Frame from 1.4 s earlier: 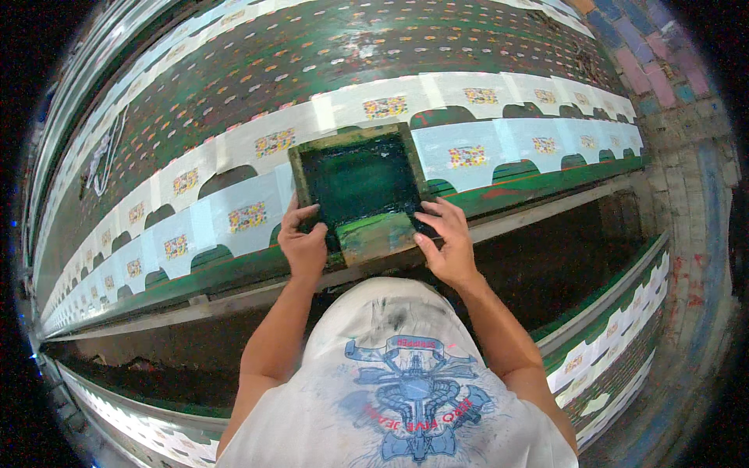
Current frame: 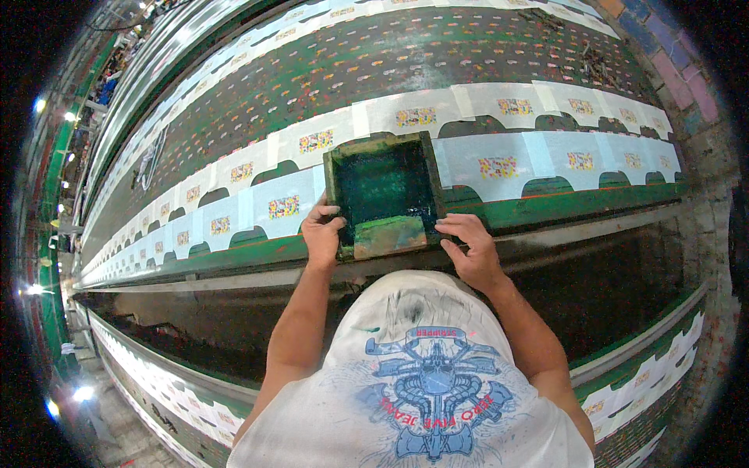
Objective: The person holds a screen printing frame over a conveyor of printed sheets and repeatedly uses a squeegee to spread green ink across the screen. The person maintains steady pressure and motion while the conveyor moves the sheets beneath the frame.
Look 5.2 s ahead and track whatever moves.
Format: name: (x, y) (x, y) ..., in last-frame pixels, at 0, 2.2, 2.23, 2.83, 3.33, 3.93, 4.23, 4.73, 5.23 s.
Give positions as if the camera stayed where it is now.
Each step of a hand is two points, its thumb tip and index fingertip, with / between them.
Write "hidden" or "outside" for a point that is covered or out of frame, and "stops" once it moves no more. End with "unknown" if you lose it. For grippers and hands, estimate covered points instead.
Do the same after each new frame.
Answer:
wooden screen printing frame: (384, 194) (391, 194) (393, 194) (388, 195) (482, 182) (497, 178) (485, 184) (491, 182) (498, 182)
ink-stained wooden squeegee: (390, 235) (390, 235) (392, 236) (397, 239) (490, 223) (503, 222) (512, 218) (503, 212) (498, 149)
left hand: (341, 221)/(337, 210) (354, 214)/(352, 199) (354, 214)/(352, 199) (350, 225)/(348, 204) (439, 210)/(438, 193) (446, 212)/(444, 194) (447, 212)/(443, 196) (447, 205)/(445, 190) (451, 201)/(453, 185)
right hand: (444, 244)/(439, 228) (413, 243)/(390, 227) (413, 247)/(390, 231) (437, 234)/(438, 215) (536, 226)/(537, 207) (557, 222)/(557, 207) (531, 242)/(527, 226) (525, 214)/(511, 208) (515, 151)/(497, 143)

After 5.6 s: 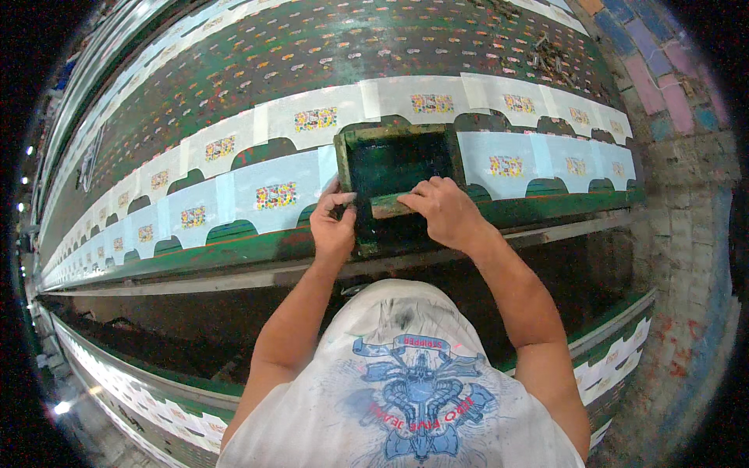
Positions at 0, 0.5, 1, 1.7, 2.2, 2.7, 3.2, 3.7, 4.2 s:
wooden screen printing frame: (400, 188) (402, 188) (427, 180) (503, 176) (507, 179) (492, 177) (498, 177) stops
ink-stained wooden squeegee: (404, 205) (408, 234) (435, 229) (508, 217) (510, 219) (521, 215) (518, 210) (508, 143) (511, 184)
left hand: (352, 208)/(353, 196) (358, 209)/(354, 188) (375, 208)/(375, 188) (455, 198)/(454, 183) (452, 203)/(451, 186) (456, 202)/(455, 189) (461, 202)/(461, 191) stops
right hand: (428, 209)/(406, 199) (419, 256)/(410, 234) (487, 223)/(488, 207) (550, 223)/(551, 209) (550, 231)/(553, 217) (533, 227)/(524, 215) (535, 213)/(524, 205) (523, 149)/(508, 138) (529, 187)/(511, 178)

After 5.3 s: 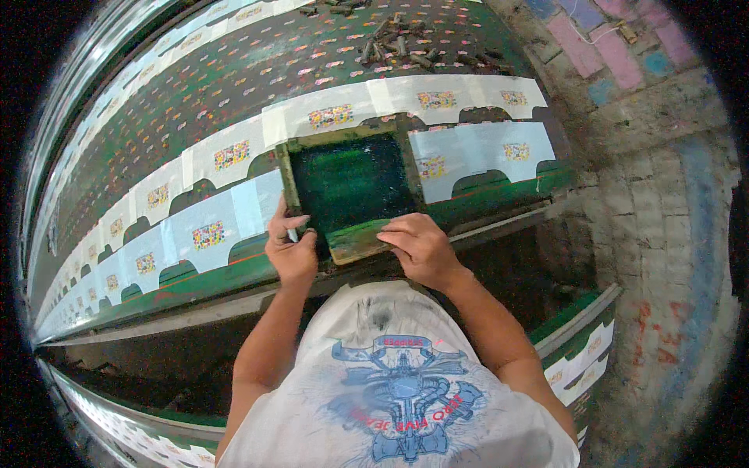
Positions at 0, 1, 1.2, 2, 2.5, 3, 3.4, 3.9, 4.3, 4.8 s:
wooden screen printing frame: (352, 195) (427, 179) (427, 178) (423, 183) (428, 181) (424, 181) (468, 168) (517, 161) (519, 161) (508, 164)
ink-stained wooden squeegee: (365, 240) (442, 218) (443, 218) (419, 145) (433, 193) (442, 222) (489, 207) (536, 194) stops
left hand: (311, 233)/(305, 220) (378, 217)/(375, 208) (378, 219)/(374, 210) (375, 207)/(377, 198) (380, 210)/(382, 201) (383, 217)/(376, 195) (428, 206)/(427, 191) (481, 193)/(482, 181) (480, 194)/(481, 184) (483, 195)/(484, 186)
right hand: (393, 245)/(383, 237) (474, 224)/(464, 214) (475, 225)/(464, 213) (443, 146)/(423, 141) (461, 195)/(436, 186) (464, 228)/(449, 218) (509, 219)/(500, 206) (553, 202)/(549, 193) (555, 203)/(551, 193) (550, 203)/(542, 191)

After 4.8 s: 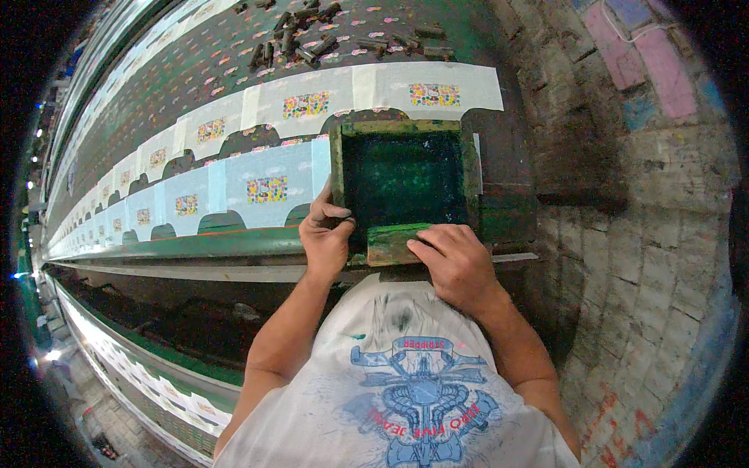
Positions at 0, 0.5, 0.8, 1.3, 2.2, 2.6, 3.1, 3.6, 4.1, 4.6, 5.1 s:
wooden screen printing frame: (404, 188) (407, 187) (407, 187) (402, 189) (409, 185) (422, 185) (504, 161) (567, 174) (558, 130) (508, 30) outside
ink-stained wooden squeegee: (405, 243) (407, 239) (403, 183) (401, 164) (408, 248) (425, 240) (507, 221) (570, 222) (575, 176) (546, 68) (508, 15)
left hand: (350, 223)/(346, 215) (354, 221)/(349, 213) (353, 218)/(349, 211) (351, 222)/(350, 215) (361, 220)/(358, 207) (370, 216)/(366, 204) (452, 193)/(449, 182) (538, 206)/(537, 197) (526, 174)/(522, 164) (492, 88)/(483, 77) (475, 34)/(461, 30)
right hand: (427, 261)/(414, 242) (432, 250)/(418, 234) (435, 185)/(415, 176) (428, 171)/(406, 157) (409, 279)/(413, 245) (481, 229)/(492, 206) (566, 226)/(563, 199) (606, 222)/(598, 201) (617, 168)/(598, 145) (580, 50)/(561, 35) outside

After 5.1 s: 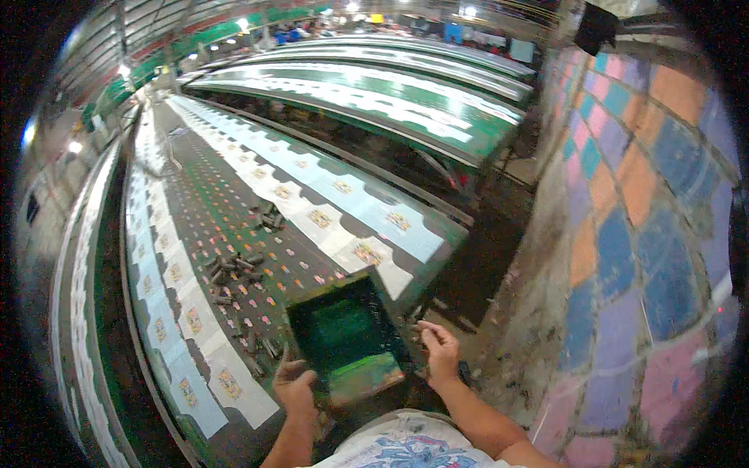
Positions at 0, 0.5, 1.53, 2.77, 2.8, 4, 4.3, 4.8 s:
wooden screen printing frame: (346, 336) (372, 295) (454, 216) (461, 257) (470, 258) (415, 232) (401, 226) (401, 228)
ink-stained wooden squeegee: (364, 378) (397, 330) (481, 235) (480, 237) (486, 237) (431, 211) (416, 207) (415, 209)
left hand: (313, 374)/(300, 364) (348, 334)/(339, 327) (450, 242)/(444, 236) (495, 273)/(491, 287) (504, 272)/(502, 287) (448, 237)/(444, 239) (432, 235)/(427, 234) (430, 239)/(427, 239)
right hand: (424, 329)/(416, 322) (427, 274)/(420, 275) (483, 201)/(476, 205) (440, 218)/(433, 228) (446, 221)/(438, 232) (401, 201)/(386, 209) (386, 197)/(372, 205) (385, 198)/(371, 206)

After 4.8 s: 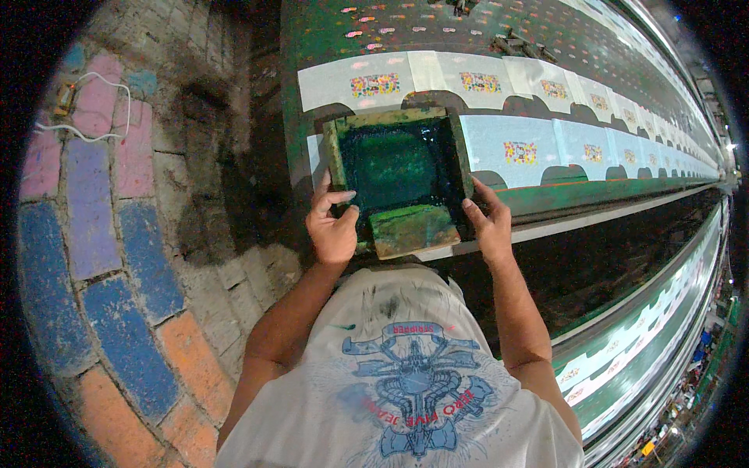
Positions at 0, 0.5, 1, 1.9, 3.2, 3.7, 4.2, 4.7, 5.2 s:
wooden screen printing frame: (398, 179) (399, 180) (396, 175) (403, 176) (498, 163) (514, 161) (498, 160) (509, 163) (515, 165)
ink-stained wooden squeegee: (413, 229) (413, 230) (402, 221) (397, 150) (507, 208) (527, 206) (535, 205) (530, 171) (519, 134)
left hand: (352, 207)/(351, 197) (352, 208)/(350, 199) (338, 199)/(332, 186) (347, 194)/(341, 172) (449, 188)/(453, 174) (461, 188)/(458, 169) (461, 186)/(459, 167) (464, 176)/(466, 161) (468, 176)/(471, 158)
right hand: (463, 201)/(469, 179) (464, 218)/(464, 193) (431, 234)/(410, 217) (430, 158)/(400, 140) (533, 221)/(528, 206) (552, 221)/(548, 206) (555, 214)/(549, 202) (551, 175)/(537, 167) (543, 144)/(524, 129)

